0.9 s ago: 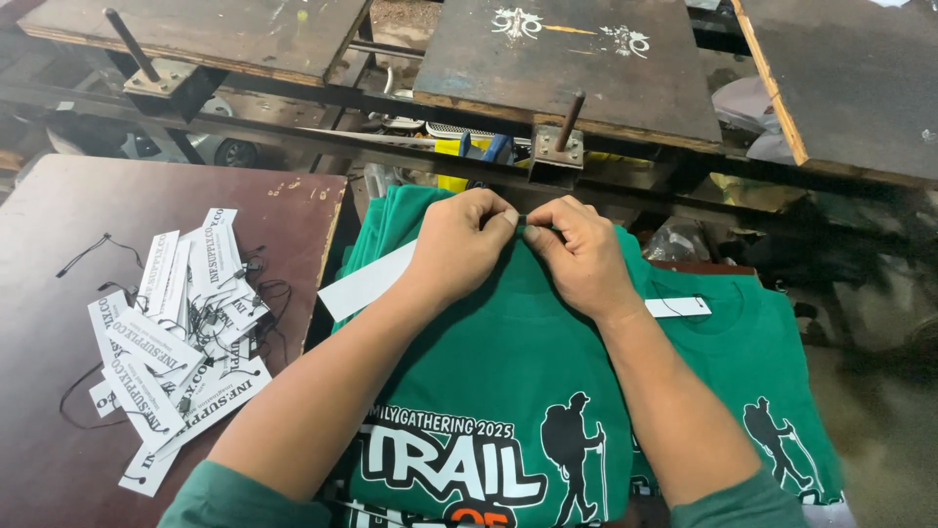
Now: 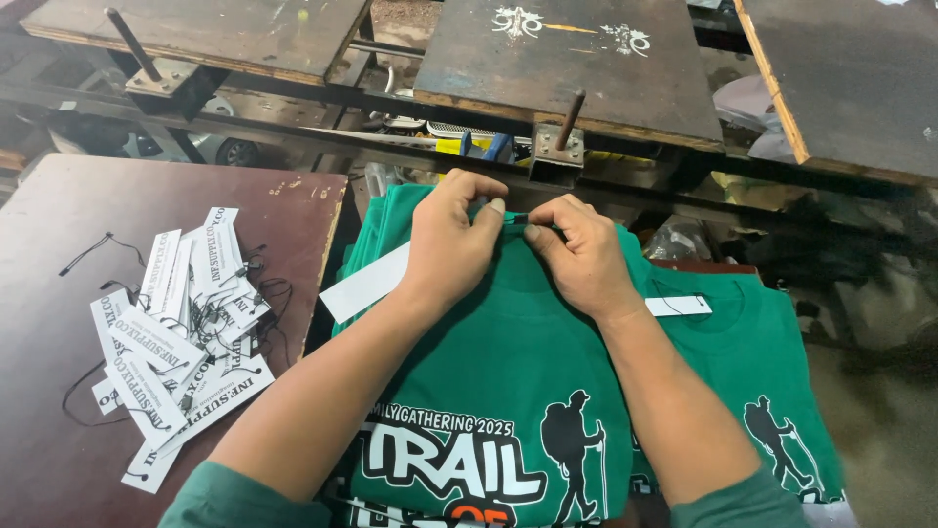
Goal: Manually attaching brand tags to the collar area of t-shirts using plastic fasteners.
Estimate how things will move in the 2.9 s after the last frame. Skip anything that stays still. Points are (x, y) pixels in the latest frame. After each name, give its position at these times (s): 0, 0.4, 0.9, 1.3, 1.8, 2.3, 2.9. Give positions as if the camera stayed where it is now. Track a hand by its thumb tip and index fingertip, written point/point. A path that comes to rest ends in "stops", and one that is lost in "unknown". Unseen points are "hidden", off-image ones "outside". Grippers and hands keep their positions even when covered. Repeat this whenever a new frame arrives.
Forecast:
left hand: (495, 206)/(504, 196) (510, 214)/(507, 220) (520, 219)/(527, 210) (506, 219)/(521, 208) (509, 229)/(517, 221) (501, 221)/(509, 205) (510, 219)/(523, 207)

